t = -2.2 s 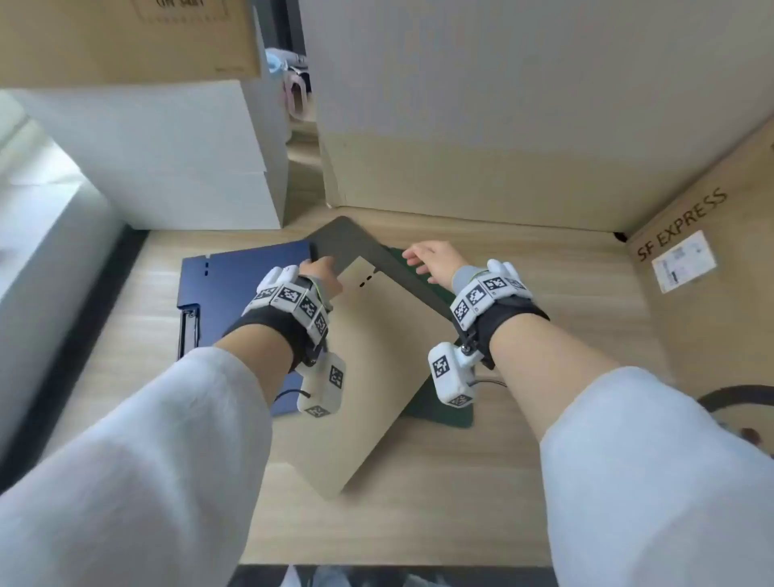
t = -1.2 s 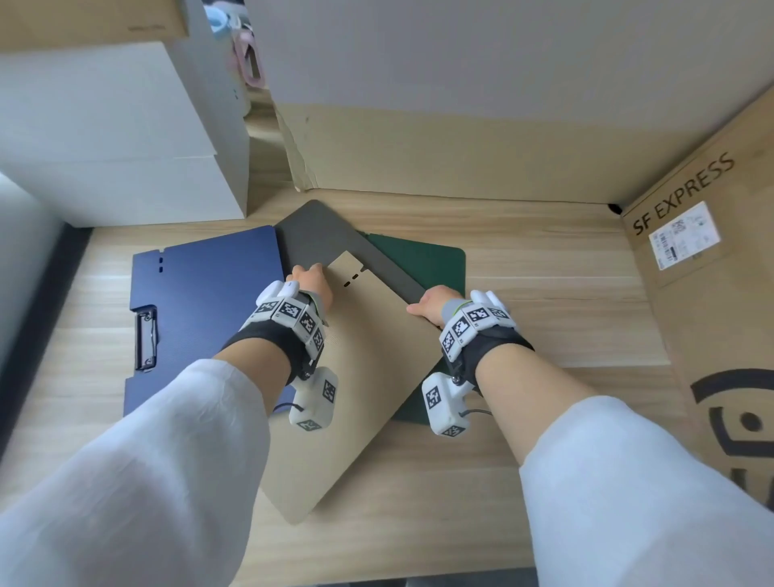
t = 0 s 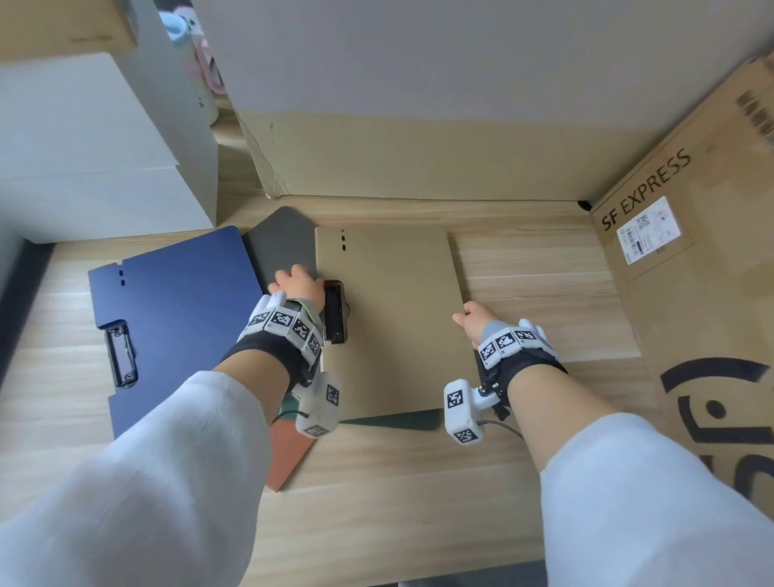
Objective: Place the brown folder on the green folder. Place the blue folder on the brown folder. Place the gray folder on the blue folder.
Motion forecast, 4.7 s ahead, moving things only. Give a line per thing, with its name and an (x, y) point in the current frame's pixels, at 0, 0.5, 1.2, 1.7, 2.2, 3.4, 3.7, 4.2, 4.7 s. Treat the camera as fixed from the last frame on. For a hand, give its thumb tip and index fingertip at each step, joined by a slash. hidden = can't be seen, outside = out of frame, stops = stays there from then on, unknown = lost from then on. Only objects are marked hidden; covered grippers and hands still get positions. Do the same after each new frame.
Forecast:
tan folder: (389, 321) (391, 322) (408, 321) (408, 321) (446, 306) hidden hidden hidden hidden
blue folder: (187, 327) (178, 334) (291, 315) (306, 317) (379, 318) (397, 328) (407, 336) (422, 338) (469, 339)
gray folder: (283, 244) (283, 244) (283, 244) (283, 244) (283, 244) (268, 299) (269, 316) (268, 300) (411, 347)
left hand: (312, 285)/(303, 277) (266, 327)/(265, 275) (350, 330)/(373, 285) (249, 308)/(228, 295) (320, 306)/(300, 292) (268, 329)/(248, 324) (235, 313)/(206, 317) (204, 291)/(187, 290) (343, 323)/(323, 308)
right hand: (454, 316)/(457, 316) (457, 321)/(464, 313) (443, 327)/(446, 315) (444, 323)/(447, 304) (443, 323)/(448, 309) (465, 319)/(473, 312) (475, 325)/(484, 314) (486, 334)/(496, 324) (471, 334)/(478, 342)

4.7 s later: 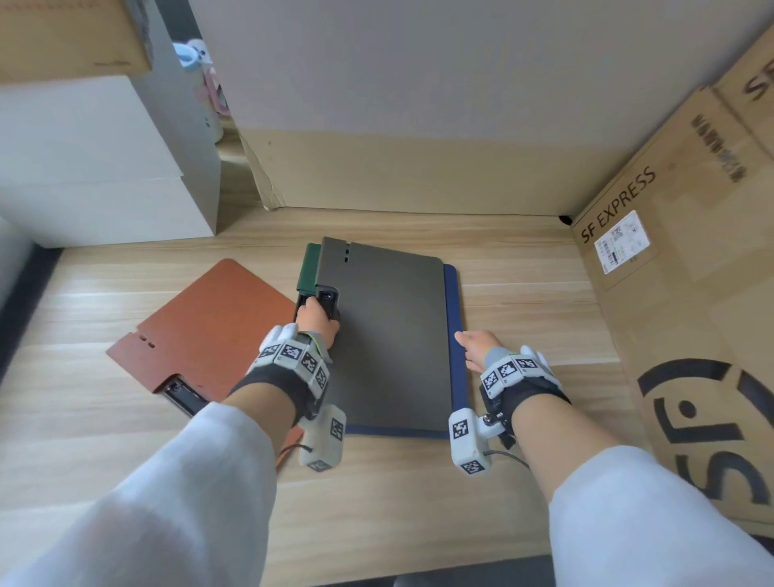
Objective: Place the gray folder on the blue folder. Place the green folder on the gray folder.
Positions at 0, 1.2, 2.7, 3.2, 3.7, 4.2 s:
gray folder: (387, 336) (397, 343) (411, 348) (456, 348) hidden hidden
green folder: (310, 266) (317, 310) (265, 306) (379, 335) (411, 347) (411, 348)
left hand: (332, 324)/(314, 311) (308, 323)/(286, 312) (193, 299)/(178, 293) (322, 317)/(302, 306) (359, 328)/(345, 319) (346, 327)/(331, 324)
right hand: (455, 337)/(463, 347) (458, 341)/(465, 340) (486, 338)/(495, 332) (466, 335)/(475, 346) (465, 336)/(472, 344) (465, 342)/(472, 345)

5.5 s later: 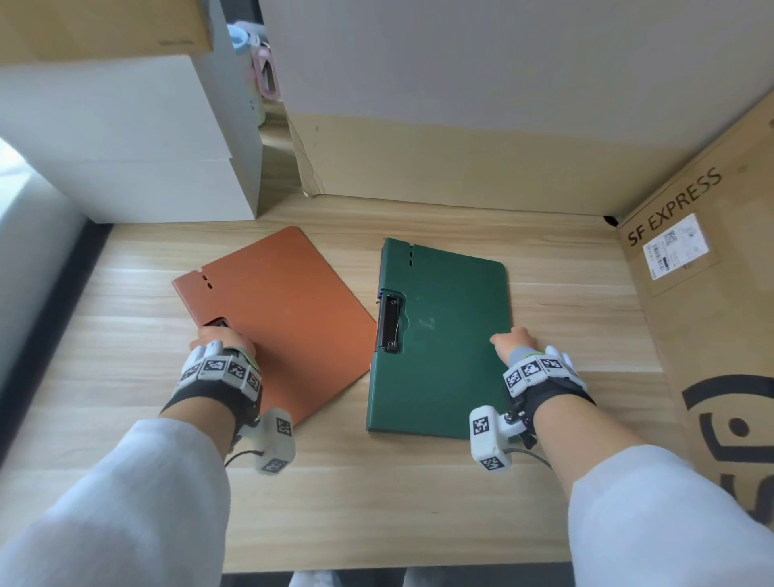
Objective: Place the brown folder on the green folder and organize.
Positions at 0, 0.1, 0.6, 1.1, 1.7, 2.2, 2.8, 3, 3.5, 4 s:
green folder: (441, 341) (441, 342) (442, 338) (472, 338) hidden hidden hidden hidden hidden hidden
reddish-brown folder: (281, 324) (278, 317) (324, 319) (400, 331) (423, 334) (422, 333) (414, 325) (414, 292) (400, 250) (395, 258)
left hand: (245, 337)/(223, 327) (231, 318)/(199, 319) (261, 309)/(246, 295) (343, 310)/(327, 287) (368, 314)/(350, 282) (383, 298)/(345, 291) (381, 300)/(359, 320) (376, 279)/(351, 279) (349, 264)/(313, 222) (346, 293)/(323, 260)
right hand: (500, 344)/(516, 337) (499, 343)/(515, 336) (482, 329)/(496, 332) (470, 321)/(479, 333) (473, 324)/(475, 335) (473, 319)/(477, 335) (453, 322)/(474, 327) (460, 294)/(474, 294) (458, 274)/(471, 252) (451, 290)/(478, 279)

